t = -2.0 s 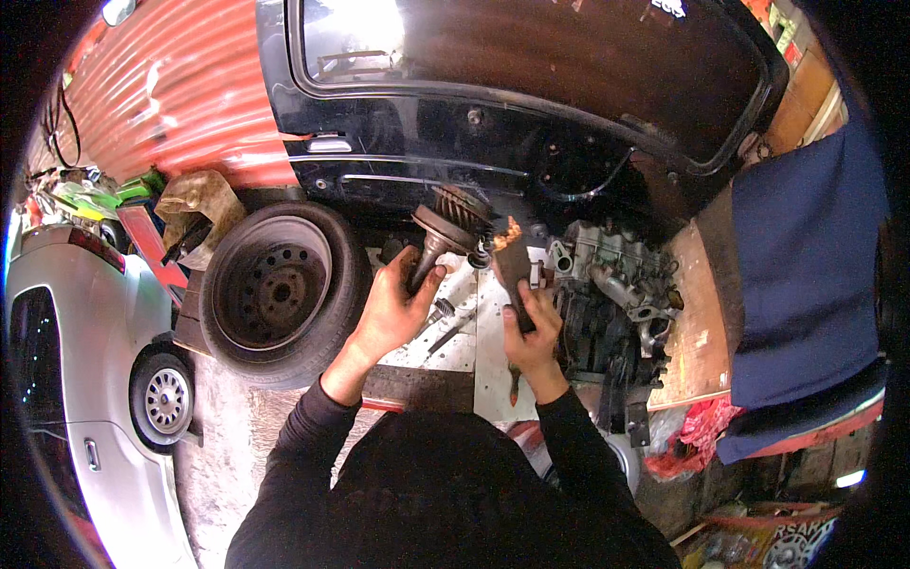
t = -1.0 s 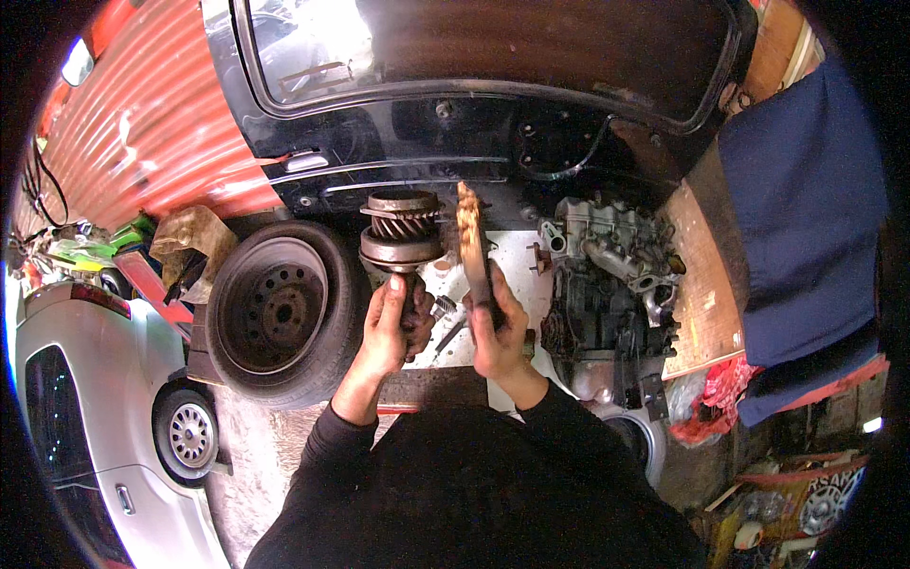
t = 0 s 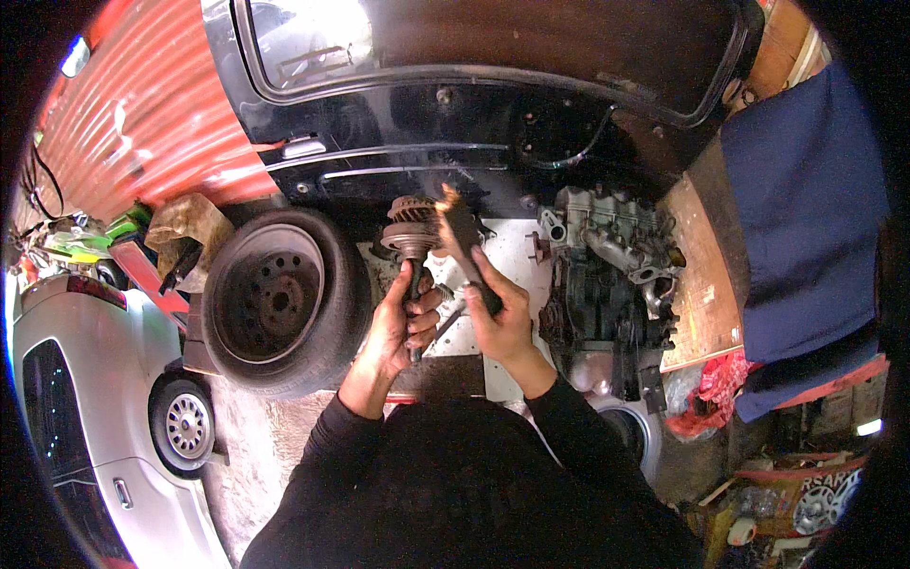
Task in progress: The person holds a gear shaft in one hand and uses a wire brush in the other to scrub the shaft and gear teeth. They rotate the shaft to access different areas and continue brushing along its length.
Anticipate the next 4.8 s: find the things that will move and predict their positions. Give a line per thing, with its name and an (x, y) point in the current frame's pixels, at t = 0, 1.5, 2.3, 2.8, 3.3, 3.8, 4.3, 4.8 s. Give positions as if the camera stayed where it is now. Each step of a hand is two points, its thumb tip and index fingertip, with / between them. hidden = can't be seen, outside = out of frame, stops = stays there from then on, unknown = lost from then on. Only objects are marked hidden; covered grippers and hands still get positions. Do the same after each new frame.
metal gear shaft: (412, 242) (403, 270) (379, 277) (373, 275) (383, 281) (379, 280) (362, 274) (412, 316)
wooden wire brush: (464, 243) (436, 270) (398, 278) (387, 268) (390, 267) (389, 265) (404, 296) (473, 282)
left hand: (400, 262)/(418, 289) (411, 292)/(399, 286) (363, 300)/(352, 276) (357, 296)/(343, 275) (366, 301)/(351, 279) (359, 302)/(347, 277) (370, 295)/(361, 290) (408, 353)/(408, 315)
right hand: (468, 286)/(475, 245) (451, 318)/(448, 281) (408, 324)/(405, 273) (397, 312)/(393, 260) (401, 309)/(398, 257) (403, 317)/(399, 261) (427, 346)/(420, 307) (461, 298)/(449, 292)

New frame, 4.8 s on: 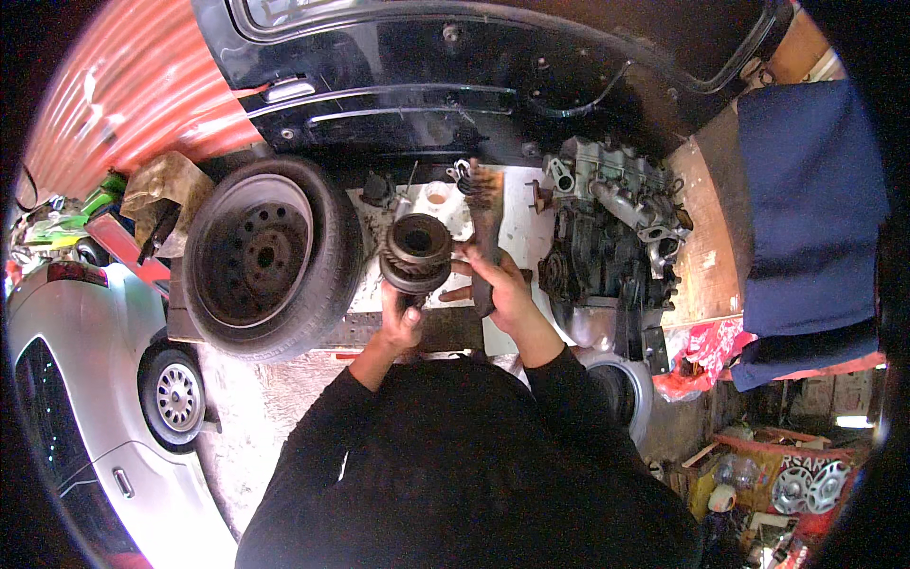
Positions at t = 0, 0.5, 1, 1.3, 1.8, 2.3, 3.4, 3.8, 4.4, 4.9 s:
metal gear shaft: (415, 267) (439, 282) (433, 291) (425, 290) (428, 300) (417, 301) (418, 302) (422, 300) stops
wooden wire brush: (485, 232) (477, 270) (464, 276) (473, 268) (445, 299) (441, 302) (446, 301) (450, 296) (441, 293) (450, 290)
left hand: (412, 308)/(410, 266) (422, 299)/(423, 285) (423, 285)/(423, 279) (447, 305)/(429, 278) (451, 310)/(440, 284) (448, 310)/(435, 284) (446, 313)/(434, 285) (450, 311)/(438, 282) (446, 307)/(435, 284) (439, 308)/(425, 281)
right hand: (473, 249)/(457, 241) (457, 270)/(445, 274) (438, 290)/(443, 285) (464, 288)/(468, 288) (456, 316)/(450, 278) (451, 322)/(442, 284) (456, 324)/(444, 288) (461, 319)/(449, 284) (448, 318)/(440, 286) (456, 314)/(446, 280)

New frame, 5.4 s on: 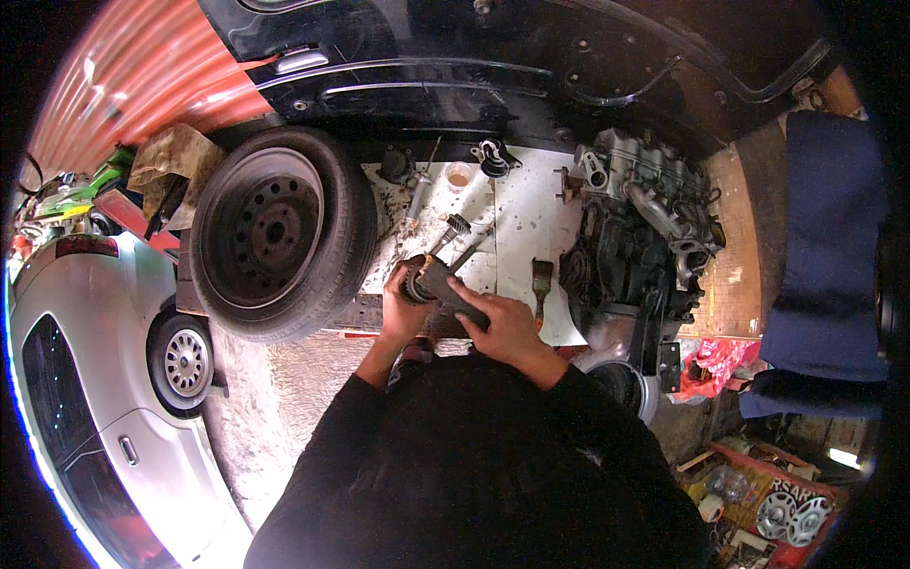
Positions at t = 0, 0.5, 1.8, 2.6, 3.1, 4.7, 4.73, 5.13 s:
metal gear shaft: (414, 284) (435, 255) (442, 262) (433, 277) (428, 278) (452, 294) (454, 294) (480, 309)
wooden wire brush: (448, 289) (447, 296) (454, 307) (522, 254) (497, 293) (570, 269) (565, 264) (543, 225)
left hand: (440, 294)/(426, 265) (447, 290)/(429, 253) (448, 297)/(434, 260) (452, 304)/(435, 258) (381, 272)/(417, 250) (380, 286)/(428, 228) (402, 295)/(438, 239) (447, 326)/(468, 285)
right hand: (459, 321)/(448, 279) (466, 327)/(459, 279) (468, 331)/(466, 281) (510, 302)/(530, 247) (477, 322)/(481, 304) (538, 304)/(529, 276) (536, 304)/(527, 279) (533, 256)/(531, 251)

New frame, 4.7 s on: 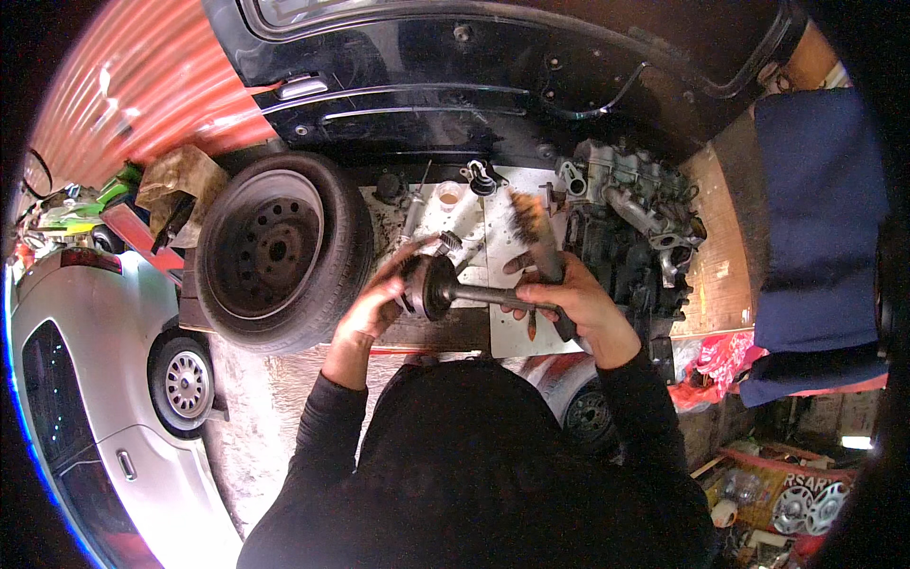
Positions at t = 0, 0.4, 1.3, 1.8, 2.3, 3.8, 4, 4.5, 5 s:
metal gear shaft: (444, 289) (470, 307) (434, 286) (434, 285) (430, 279) (408, 298) (399, 296) (385, 289) (428, 287)
wooden wire brush: (545, 256) (523, 224) (511, 225) (484, 250) (499, 207) (479, 229) (434, 274) (424, 276) (528, 226)
left hand: (395, 288)/(428, 243) (439, 323)/(460, 290) (384, 284)/(436, 275) (378, 271)/(441, 274) (400, 285)/(422, 270) (423, 331)/(391, 285) (413, 328)/(383, 282) (395, 321)/(377, 266) (380, 300)/(418, 277)
right hand: (519, 294)/(511, 274) (515, 252)/(514, 251) (512, 260)/(488, 223) (486, 285)/(459, 262) (488, 260)/(468, 215) (469, 271)/(456, 221) (448, 297)/(426, 251) (437, 292)/(414, 251) (503, 276)/(497, 237)

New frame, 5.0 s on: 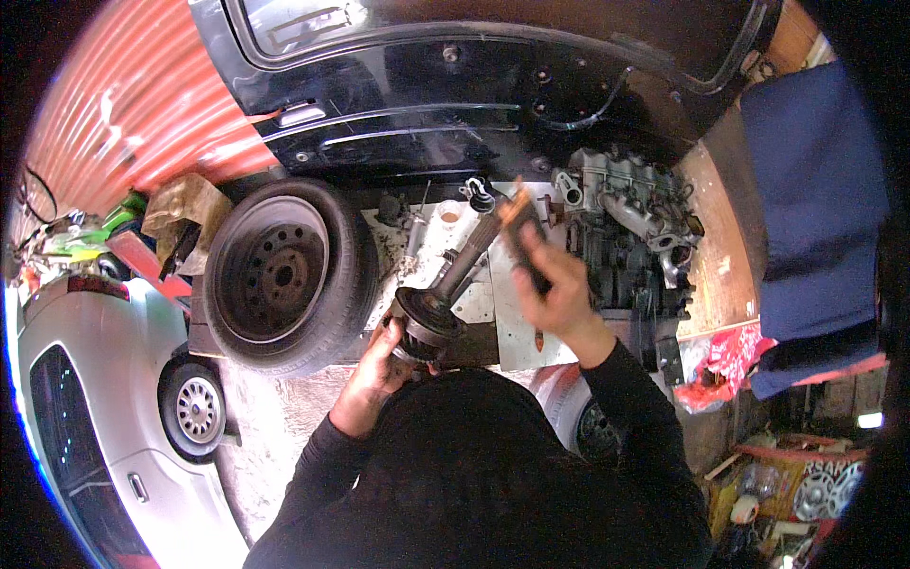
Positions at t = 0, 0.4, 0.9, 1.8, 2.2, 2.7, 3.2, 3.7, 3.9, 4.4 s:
metal gear shaft: (432, 304) (432, 305) (444, 296) (444, 268) (446, 268) (442, 269) (446, 287) (448, 275) (443, 250) (451, 219)
wooden wire brush: (525, 239) (487, 295) (525, 213) (513, 183) (522, 199) (535, 174) (521, 262) (567, 193) (550, 212) (559, 171)
left hand: (386, 319)/(423, 295) (375, 302)/(453, 300) (387, 288)/(454, 290) (468, 306)/(414, 246) (470, 308)/(414, 247) (458, 308)/(412, 250) (381, 285)/(453, 278) (384, 269)/(465, 269) (381, 259)/(446, 240) (480, 275)/(412, 187)
right hand: (505, 289)/(496, 251) (509, 304)/(485, 291) (517, 265)/(499, 233) (528, 235)/(509, 184) (535, 259)/(514, 213) (537, 240)/(517, 198) (528, 286)/(512, 272) (548, 240)/(556, 201) (543, 251)/(550, 206) (551, 224)/(544, 177)

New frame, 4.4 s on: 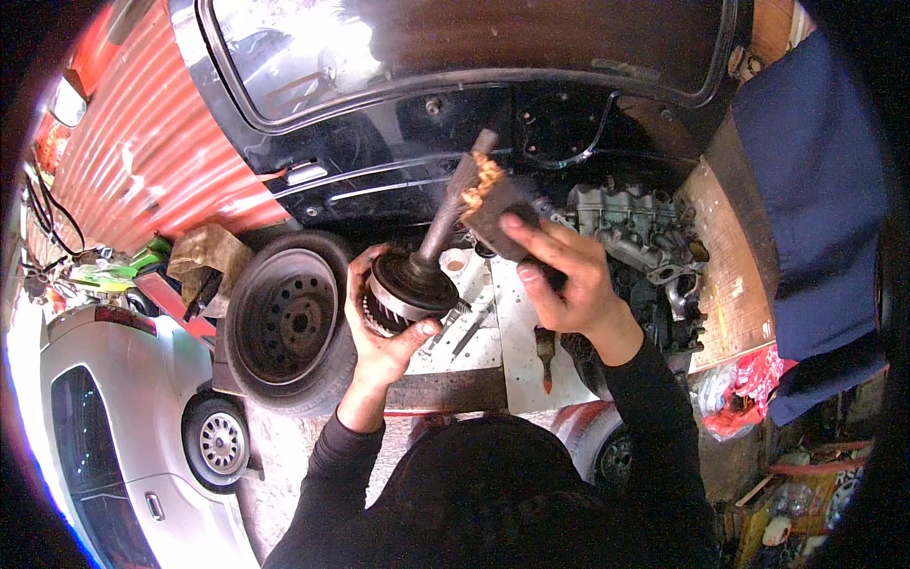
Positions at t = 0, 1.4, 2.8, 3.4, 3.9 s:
metal gear shaft: (418, 276) (464, 320) (434, 319) stops
wooden wire brush: (509, 222) (552, 177) (474, 271) (467, 287) (477, 244)
left hand: (442, 328)/(385, 247) (487, 375)/(410, 284) (454, 350)/(412, 305) (450, 331)/(411, 300) (445, 340)/(408, 312)
right hand: (511, 275)/(487, 232) (472, 251)/(475, 219) (499, 308)/(472, 243) (483, 302)/(459, 244) (483, 279)/(466, 221)

